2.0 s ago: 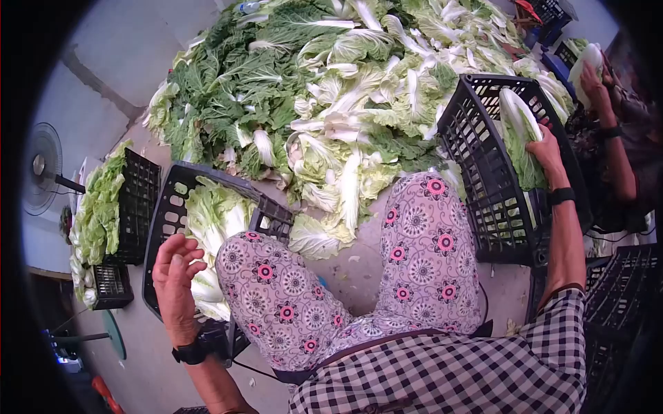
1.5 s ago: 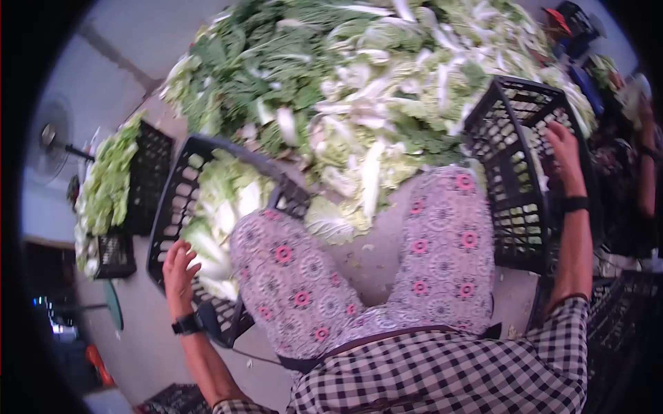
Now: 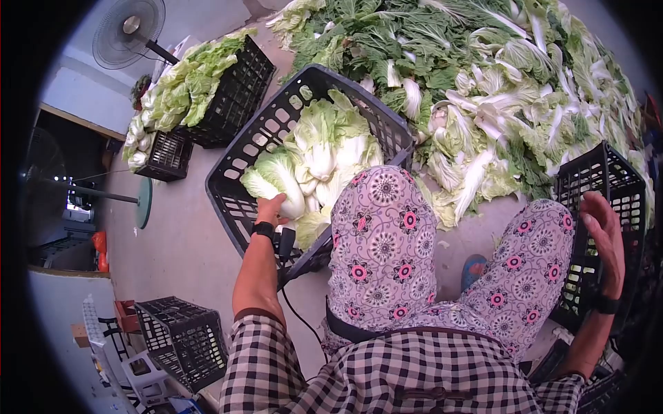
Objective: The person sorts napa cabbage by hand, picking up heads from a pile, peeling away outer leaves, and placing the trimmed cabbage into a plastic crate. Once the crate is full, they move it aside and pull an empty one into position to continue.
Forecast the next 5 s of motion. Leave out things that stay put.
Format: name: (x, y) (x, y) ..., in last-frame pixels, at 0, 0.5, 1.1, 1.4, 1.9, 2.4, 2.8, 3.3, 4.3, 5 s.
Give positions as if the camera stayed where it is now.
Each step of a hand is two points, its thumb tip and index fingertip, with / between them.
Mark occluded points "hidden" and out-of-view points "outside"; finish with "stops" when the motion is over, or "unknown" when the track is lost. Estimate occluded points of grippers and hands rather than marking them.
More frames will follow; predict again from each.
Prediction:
napa cabbage head: (276, 184) (277, 144) (523, 239) (648, 192) (624, 236) hidden hidden hidden hidden hidden
napa cabbage head: (318, 140) (318, 140) (318, 140) (318, 140) (318, 140) (318, 140) (318, 140) (299, 136) (484, 221) (547, 153)
left hand: (284, 194)/(275, 195) (256, 157)/(278, 152) (485, 228)/(490, 235) (339, 123)/(372, 121) (303, 132)/(324, 124) (288, 146)/(289, 146) (335, 169)/(318, 144) (292, 147)/(277, 135) (557, 209)/(517, 139) (560, 253)/(539, 183)
right hand: (586, 216)/(587, 196) (568, 216)/(577, 163) (545, 267)/(565, 204) (651, 222)/(656, 206) (626, 243)/(640, 240) (624, 207)/(626, 192) (577, 212)/(579, 196) (562, 208)/(564, 191) (516, 264)/(551, 170) (613, 224)/(612, 176)

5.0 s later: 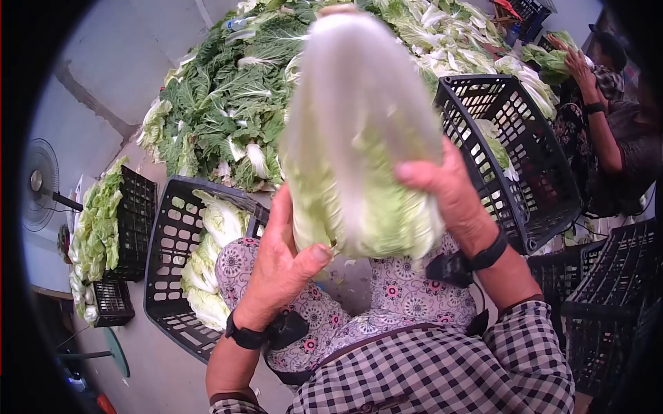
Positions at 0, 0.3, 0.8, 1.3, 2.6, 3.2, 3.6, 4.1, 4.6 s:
napa cabbage head: (360, 140) (521, 110) (505, 133) hidden hidden hidden hidden hidden hidden
napa cabbage head: hidden hidden hidden (194, 285) (224, 230) (512, 115) hidden hidden hidden
left hand: (331, 245)/(312, 190) (267, 242)/(274, 217) (170, 243)/(176, 232) (206, 276)/(194, 272) (232, 255)/(227, 206) (198, 251)/(199, 248) (198, 275)/(201, 274) (209, 280)/(206, 287) (212, 279)/(206, 287)
right hand: (400, 168)/(387, 121) (538, 117)/(538, 102) (523, 133)/(532, 117) (452, 149)/(450, 132) (323, 221)/(283, 156) (516, 127)/(522, 106) (499, 119)/(511, 97) (444, 189)/(445, 172) (433, 198)/(427, 183)

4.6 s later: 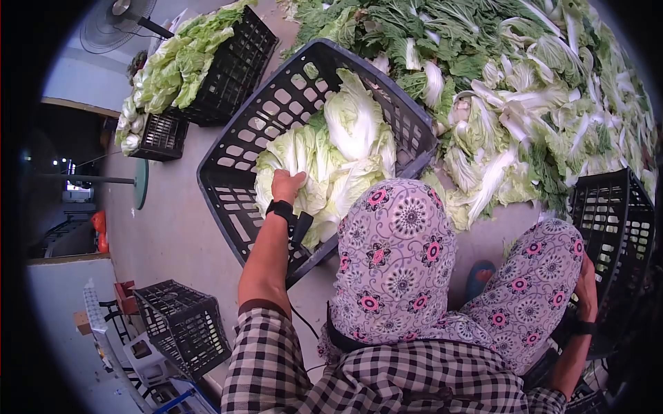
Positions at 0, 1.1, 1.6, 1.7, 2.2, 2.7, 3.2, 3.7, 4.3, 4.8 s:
napa cabbage head: (293, 164) (470, 191) (612, 248) (642, 265) (638, 282) hidden hidden hidden hidden hidden
napa cabbage head: (353, 117) (353, 117) (353, 117) (353, 117) (353, 117) (353, 117) (353, 117) (353, 117) (319, 109) (322, 110)
left hand: (305, 173)/(290, 176) (449, 234)/(458, 187) (504, 275)/(498, 238) (481, 252)/(470, 214) (342, 156)/(355, 151) (320, 166)/(321, 164) (318, 186)/(312, 177) (346, 147)/(356, 140) (325, 146)/(331, 120) (310, 120)/(279, 83)
right hand: (568, 263)/(571, 244) (548, 292)/(612, 236) (623, 289)/(647, 259) unknown

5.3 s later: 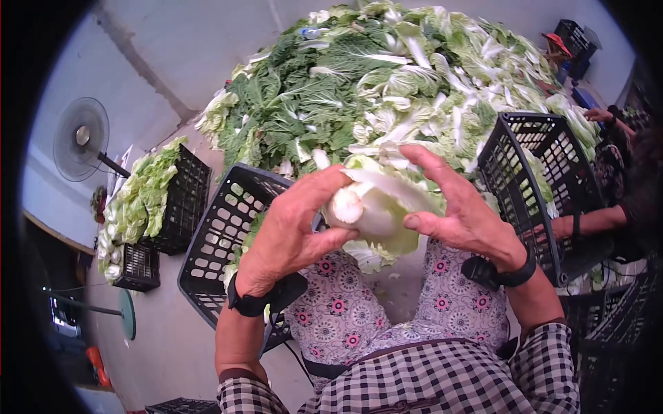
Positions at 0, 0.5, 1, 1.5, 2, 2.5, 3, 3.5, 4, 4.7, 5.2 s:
napa cabbage head: (375, 207) (376, 235) (329, 189) (481, 152) (584, 179) (538, 179) hidden hidden hidden hidden hidden
pale green cabbage leaf: hidden (410, 215) (412, 202) (415, 204) stops
left hand: (352, 234)/(349, 177) (381, 240)/(371, 196) (318, 190)/(293, 148) (385, 189)/(369, 136) (280, 193)/(287, 181) (251, 220)/(255, 214) (257, 249)/(255, 246) (289, 286)/(281, 289) (288, 302)/(284, 290) (268, 295)/(261, 301) (291, 298)/(279, 287)
right hand: (409, 224)/(409, 149) (412, 230)/(411, 200) (424, 211)/(447, 121) (504, 205)/(507, 137) (588, 185)/(598, 170) (548, 186)/(552, 177) (519, 179)/(514, 162) (434, 223)/(442, 200) (439, 221)/(445, 196) stops

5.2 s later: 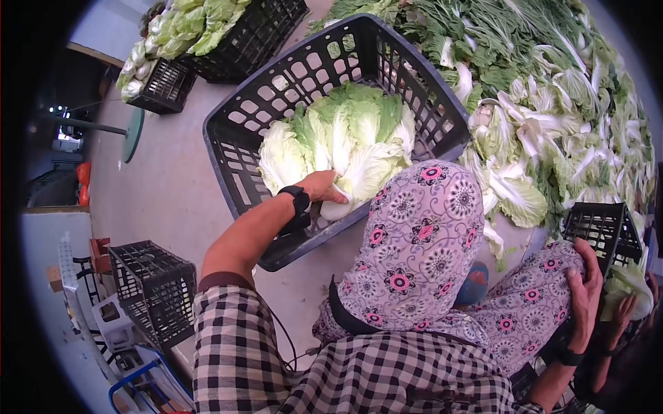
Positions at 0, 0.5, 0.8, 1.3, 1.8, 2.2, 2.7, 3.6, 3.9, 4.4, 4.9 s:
napa cabbage head: (363, 178) (365, 179) (344, 150) (547, 107) (619, 243) (607, 279) (598, 287) (643, 251) (640, 268) (638, 276) hidden
pale cabbage leaf with white rib: hidden hidden hidden hidden hidden hidden (522, 211) (532, 138) (537, 146) (544, 160) (551, 174)
left hand: (346, 205)/(334, 181) (347, 205)/(342, 185) (324, 131)/(334, 135) (513, 54)/(503, 74) (540, 187)/(545, 146) (580, 269)/(612, 244) (578, 265)/(599, 250) (579, 160)/(612, 111) (611, 279)/(625, 211) (628, 307)/(632, 238) (597, 248)/(595, 220)
right hand: (572, 271)/(579, 246) (572, 272)/(579, 245) (573, 272)/(580, 244) (591, 291)/(620, 215) (597, 283)/(630, 245) (593, 297)/(626, 245) (583, 298)/(618, 247) unknown

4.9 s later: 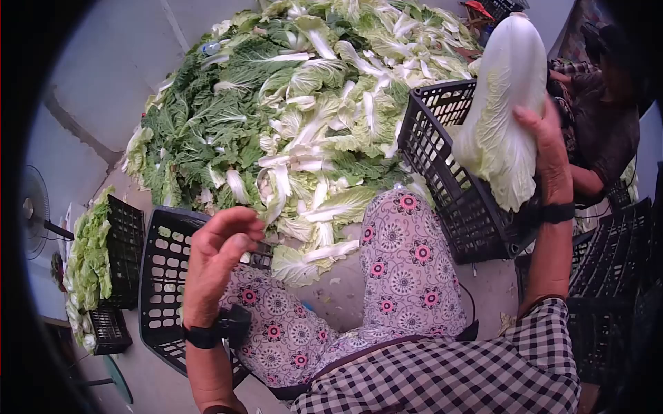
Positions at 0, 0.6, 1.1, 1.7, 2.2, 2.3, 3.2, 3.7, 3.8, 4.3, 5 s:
napa cabbage head: (508, 109) (487, 148) (464, 150) hidden hidden hidden hidden hidden hidden hidden hidden
napa cabbage head: (210, 270) (210, 270) (210, 270) (210, 270) (210, 270) (210, 278) (207, 241) (398, 123) (460, 113) (490, 154) hidden
left hand: (247, 238)/(253, 215) (216, 257)/(218, 245) (193, 264)/(197, 253) (193, 297)/(192, 295) (230, 310)/(231, 287) (229, 311)/(226, 287) (132, 301)/(143, 219) (245, 265)/(247, 231) (216, 260)/(221, 235) (212, 263)/(217, 250) (180, 263)/(184, 256)
right hand: (517, 108)/(514, 82) (489, 148)/(495, 124) (471, 144)/(473, 132) (329, 243)/(336, 212) (309, 254)/(322, 221) (311, 253)/(322, 221) (303, 259)/(276, 141) (413, 144)/(406, 105) (470, 119)/(471, 92) (492, 152)/(496, 139) (420, 186)/(418, 161)

